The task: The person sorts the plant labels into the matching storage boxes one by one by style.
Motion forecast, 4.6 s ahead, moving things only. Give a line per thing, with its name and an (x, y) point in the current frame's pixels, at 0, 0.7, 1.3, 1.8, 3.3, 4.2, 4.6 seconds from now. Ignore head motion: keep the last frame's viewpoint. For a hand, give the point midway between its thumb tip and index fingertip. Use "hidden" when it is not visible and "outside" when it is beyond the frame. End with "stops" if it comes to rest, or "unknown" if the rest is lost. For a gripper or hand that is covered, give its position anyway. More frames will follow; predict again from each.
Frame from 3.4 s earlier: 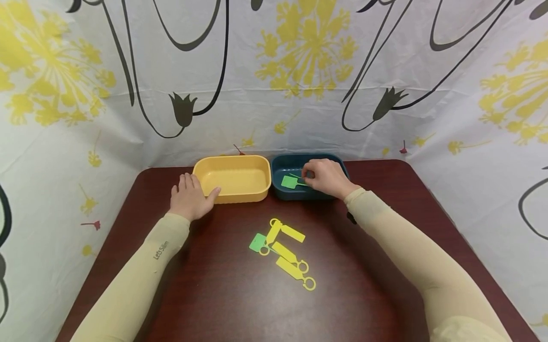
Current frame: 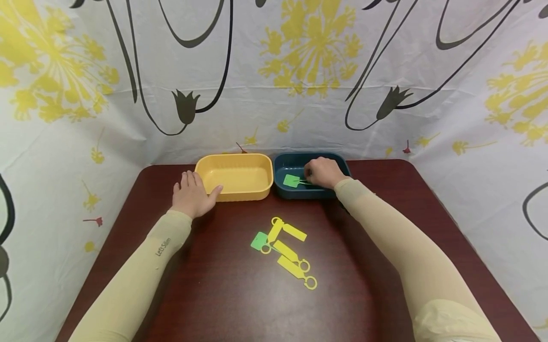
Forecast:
right hand: (311, 177) (311, 174) (311, 173) (309, 176) (292, 205) (280, 231) (277, 239)

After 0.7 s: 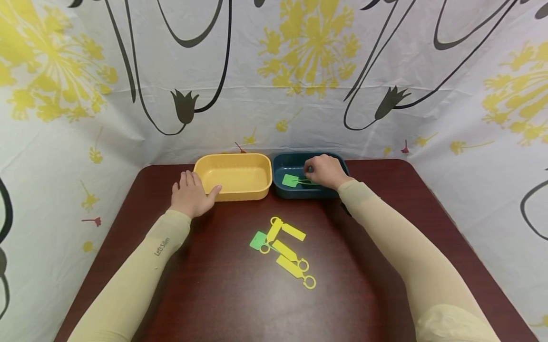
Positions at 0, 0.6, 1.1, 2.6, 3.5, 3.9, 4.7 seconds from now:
right hand: (310, 173) (310, 173) (307, 176) (290, 205) (278, 230) (275, 239) (275, 246)

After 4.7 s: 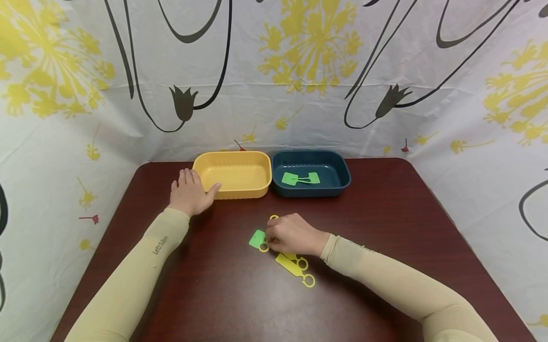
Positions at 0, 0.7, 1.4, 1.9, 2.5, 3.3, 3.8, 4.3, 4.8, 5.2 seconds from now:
green T-shaped plant label: (259, 239) (258, 245) (257, 243) (254, 240) (256, 231) (261, 214) (266, 202) (271, 191) (276, 180) (282, 174)
right hand: (274, 245) (276, 246) (275, 248) (270, 244) (272, 235) (278, 219) (283, 208) (287, 197) (292, 187) (297, 180)

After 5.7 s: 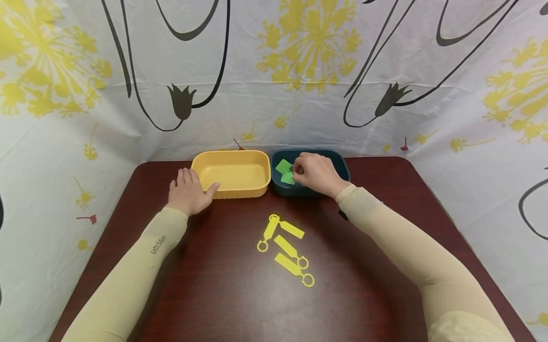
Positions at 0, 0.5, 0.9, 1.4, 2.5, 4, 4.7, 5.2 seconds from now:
right hand: (300, 174) (301, 171) (302, 173) (302, 176) (302, 179) (299, 177) (300, 193) (305, 205)

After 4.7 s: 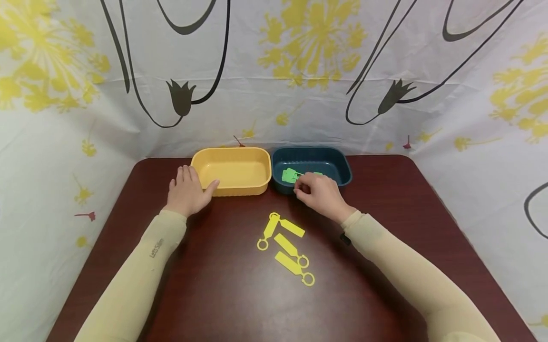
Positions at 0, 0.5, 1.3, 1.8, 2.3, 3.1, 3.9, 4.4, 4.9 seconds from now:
yellow ring-top plant label: (270, 229) (270, 229) (270, 229) (270, 229) (270, 229) (270, 229) (270, 229) (270, 230) (268, 240)
left hand: (208, 173) (207, 172) (206, 173) (219, 181) (237, 194) (264, 223) (276, 241) (274, 248) (268, 260)
right hand: (301, 191) (306, 204) (332, 169) (337, 162) stops

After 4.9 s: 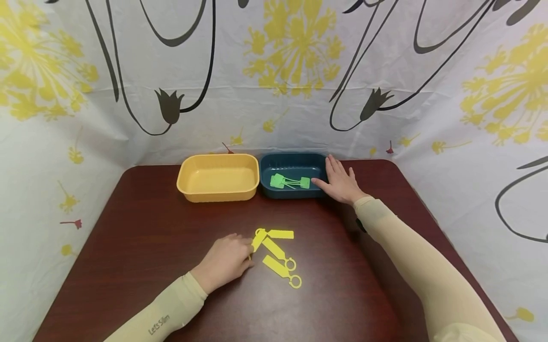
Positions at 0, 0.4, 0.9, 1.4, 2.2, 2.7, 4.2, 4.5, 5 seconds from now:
yellow ring-top plant label: (256, 243) (257, 247) (250, 250) (251, 259) (252, 251) (253, 254) (247, 239) (243, 224) (239, 208)
left hand: (256, 262) (254, 262) (245, 261) (240, 261) (255, 257) (252, 257) (248, 242) (244, 229) (238, 212)

